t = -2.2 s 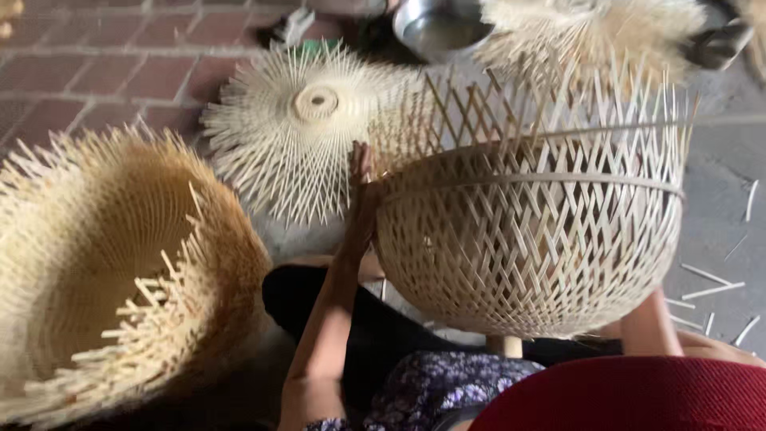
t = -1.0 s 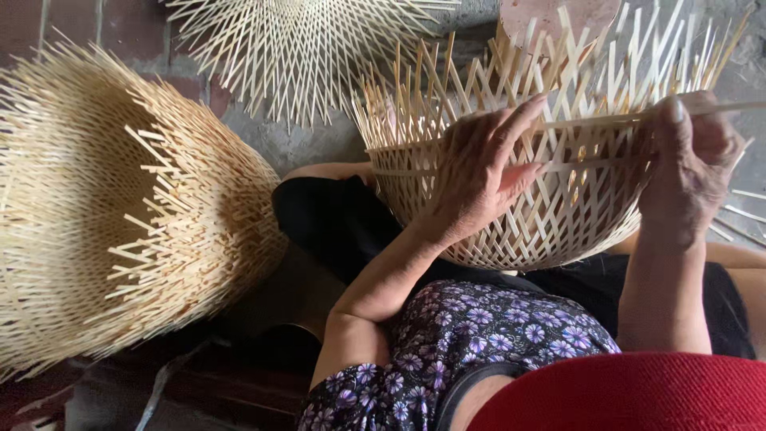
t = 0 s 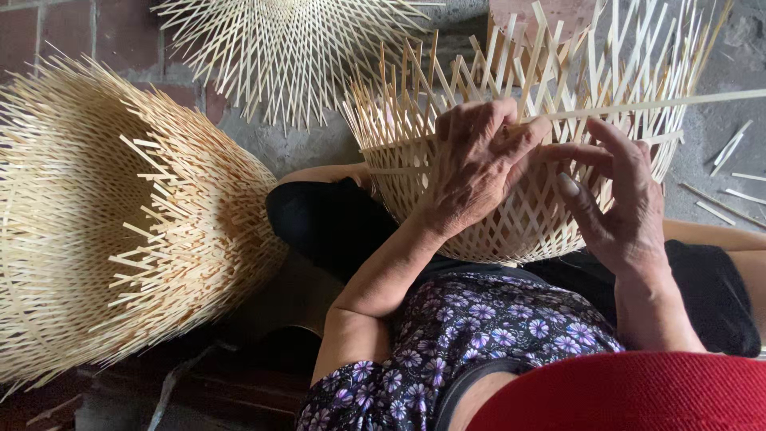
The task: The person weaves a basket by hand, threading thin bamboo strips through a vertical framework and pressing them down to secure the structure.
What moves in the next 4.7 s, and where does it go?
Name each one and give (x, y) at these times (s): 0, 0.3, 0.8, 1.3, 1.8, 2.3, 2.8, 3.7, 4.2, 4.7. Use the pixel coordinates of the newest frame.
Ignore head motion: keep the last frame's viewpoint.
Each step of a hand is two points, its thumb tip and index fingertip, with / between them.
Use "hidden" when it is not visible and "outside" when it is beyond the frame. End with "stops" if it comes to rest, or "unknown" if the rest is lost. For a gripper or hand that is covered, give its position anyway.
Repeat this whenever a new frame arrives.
long thin bamboo strip: (622, 108) (636, 109) (636, 103) (661, 101) (643, 106) (639, 109) (642, 104) (630, 107) (623, 114) (617, 107)
left hand: (535, 142)/(546, 125) (529, 140)/(532, 110) (520, 146)/(533, 106) (515, 145)/(531, 114) (516, 145)/(533, 113) (522, 146)/(525, 115) (512, 139)/(527, 111) (525, 136)/(525, 111) (512, 111)/(513, 91) (531, 120)/(520, 122)
right hand: (554, 179)/(590, 119) (621, 158)/(630, 136) (585, 124)/(600, 101) (594, 112)/(610, 86) (576, 126)/(585, 109) (543, 138)/(557, 104) (558, 122)/(559, 109) (625, 109)/(639, 110) (629, 112)/(642, 116) (620, 105)/(639, 112)

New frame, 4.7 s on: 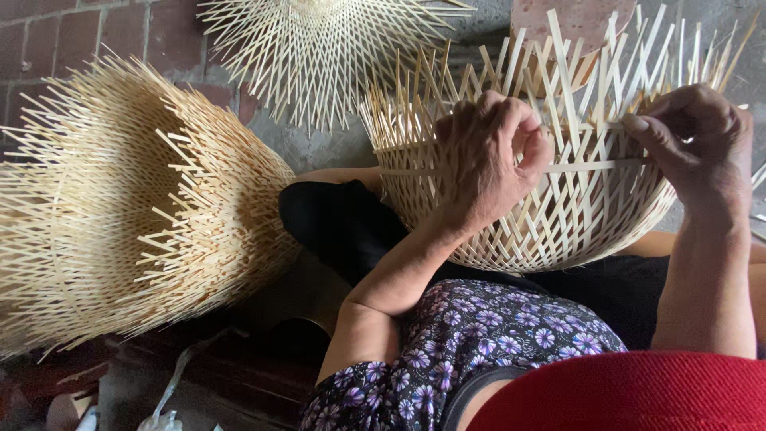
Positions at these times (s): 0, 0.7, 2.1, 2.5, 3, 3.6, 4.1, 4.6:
open-weave bamboo basket: (536, 160) (533, 155) (537, 170) (544, 167) (542, 161) (530, 167) (524, 181) (502, 183)
long thin bamboo strip: (622, 125) (620, 116) (615, 106) (623, 103) (613, 104) (611, 122) (609, 135) (604, 122)
left hand: (535, 135)/(523, 136) (533, 132)/(519, 134) (525, 108)/(520, 92) (552, 104)/(549, 98) (543, 107)/(539, 90) (578, 100)/(577, 75) (571, 123)/(570, 53) (573, 171)/(575, 106)
right hand: (630, 122)/(649, 130) (633, 117)/(646, 122) (612, 109)/(619, 113) (614, 110)/(616, 112) (607, 112)/(617, 116) (609, 123)/(618, 125) (605, 133)/(608, 131) (602, 125)/(605, 122)

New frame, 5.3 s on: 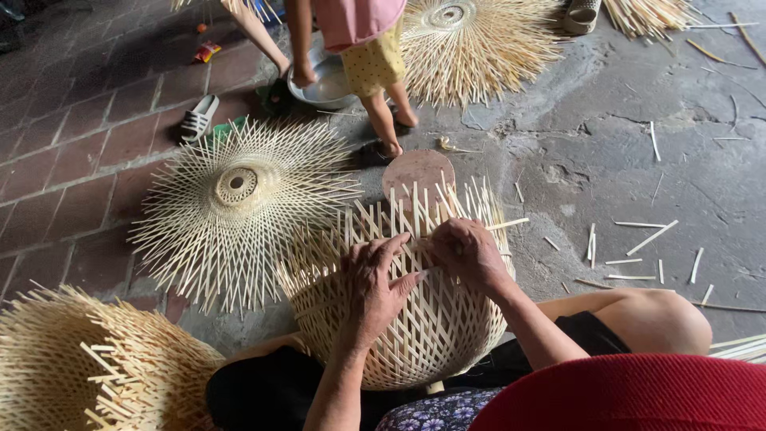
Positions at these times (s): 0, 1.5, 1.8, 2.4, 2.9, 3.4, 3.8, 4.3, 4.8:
open-weave bamboo basket: (395, 293) (392, 294) (392, 293) (394, 271) (399, 272) (405, 268) (399, 270) (397, 271) (394, 274)
long thin bamboo strip: (440, 239) (488, 226) (487, 225) (480, 219) (478, 221) (479, 216) (473, 223) (469, 225) (461, 227)
right hand: (430, 244)/(437, 241) (475, 253)/(478, 248) (475, 253)/(477, 249) (467, 229)/(469, 220) (462, 224)/(460, 223) (440, 241)/(443, 233) (435, 240)/(431, 226) (471, 214)/(443, 214) (424, 248)/(424, 230)

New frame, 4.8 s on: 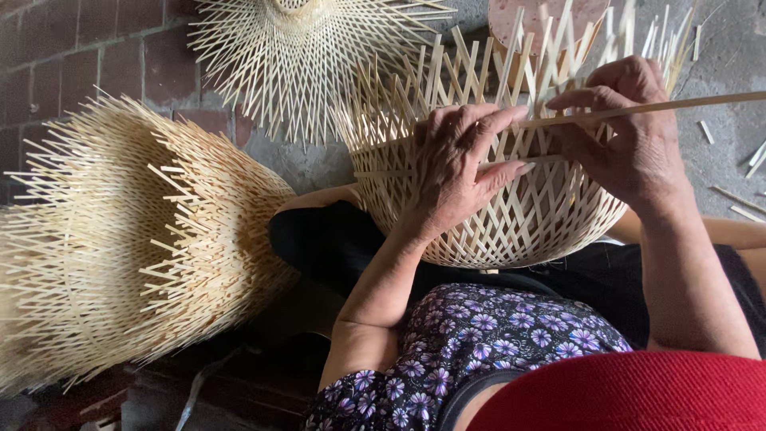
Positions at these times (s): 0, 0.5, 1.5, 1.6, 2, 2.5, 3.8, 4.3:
long thin bamboo strip: (628, 110) (628, 100) (618, 106) (609, 109) (596, 116) (602, 104) (643, 98) (636, 103)
left hand: (526, 171)/(517, 111) (525, 170)/(516, 118) (535, 176)/(525, 118) (534, 173)/(523, 116) (529, 172)/(511, 121) (535, 159)/(529, 105) (539, 166)/(521, 117) (541, 163)/(525, 112)
right hand: (550, 131)/(560, 105) (532, 133)/(537, 115) (561, 146)/(557, 145) (546, 154)/(544, 152) (583, 116)/(595, 109) (587, 124)/(595, 122) (564, 133)/(568, 99) (544, 132)/(548, 101)

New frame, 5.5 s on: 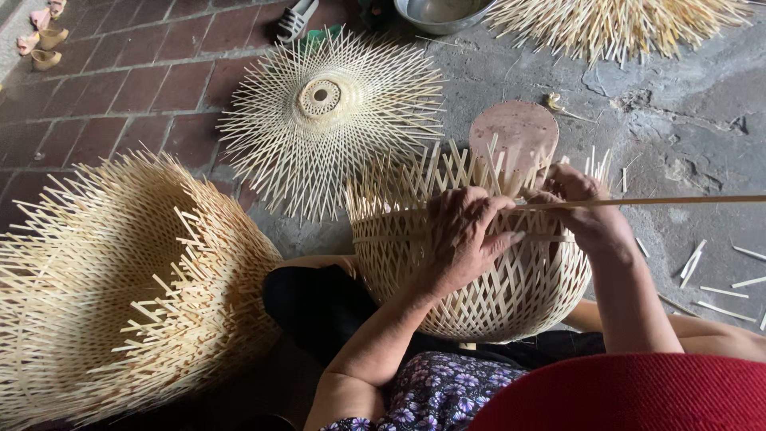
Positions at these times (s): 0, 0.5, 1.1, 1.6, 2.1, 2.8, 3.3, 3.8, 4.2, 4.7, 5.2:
open-weave bamboo basket: (473, 245) (470, 246) (468, 239) (467, 246) (468, 241) (476, 239) stops
long thin bamboo strip: (622, 202) (625, 205) (623, 165) (631, 170) (588, 193) (569, 204) (582, 204) (574, 221) (579, 202) (575, 203) (570, 206)
left hand: (518, 239)/(509, 205) (515, 220)/(508, 208) (516, 192)/(508, 193) (508, 198)/(509, 183) (510, 192)/(501, 192) (531, 185)/(514, 177) (514, 184)/(500, 190) (514, 185)/(500, 187) stops
right hand: (528, 194)/(531, 191) (529, 198)/(545, 191) (540, 201)/(541, 199) (530, 200)/(535, 181) (533, 199)/(541, 201) (533, 205)/(537, 208) (528, 223)/(537, 214) (550, 238)/(553, 227) (533, 273)/(548, 236) (538, 279)/(550, 240) (541, 277)/(545, 242)

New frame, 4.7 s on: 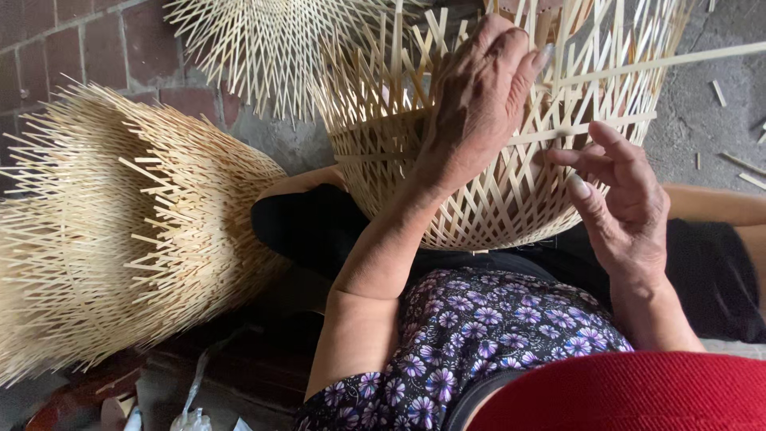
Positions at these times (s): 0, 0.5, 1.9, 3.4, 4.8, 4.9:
open-weave bamboo basket: (493, 132) (495, 136) (489, 154) (499, 134) (504, 122) (513, 116)
long thin bamboo strip: (640, 67) (633, 72) (718, 64) (630, 76) (633, 44) (635, 46)
left hand: (541, 59)/(524, 60) (545, 62)/(529, 61) (551, 65)/(533, 69) (537, 130)/(533, 81) (544, 138)/(517, 62) (553, 127)/(538, 46)
right hand: (573, 185)/(595, 129) (577, 184)/(587, 133) (556, 209)/(583, 179) (616, 94)/(626, 76) (620, 54)/(622, 42) (614, 44)/(620, 47)

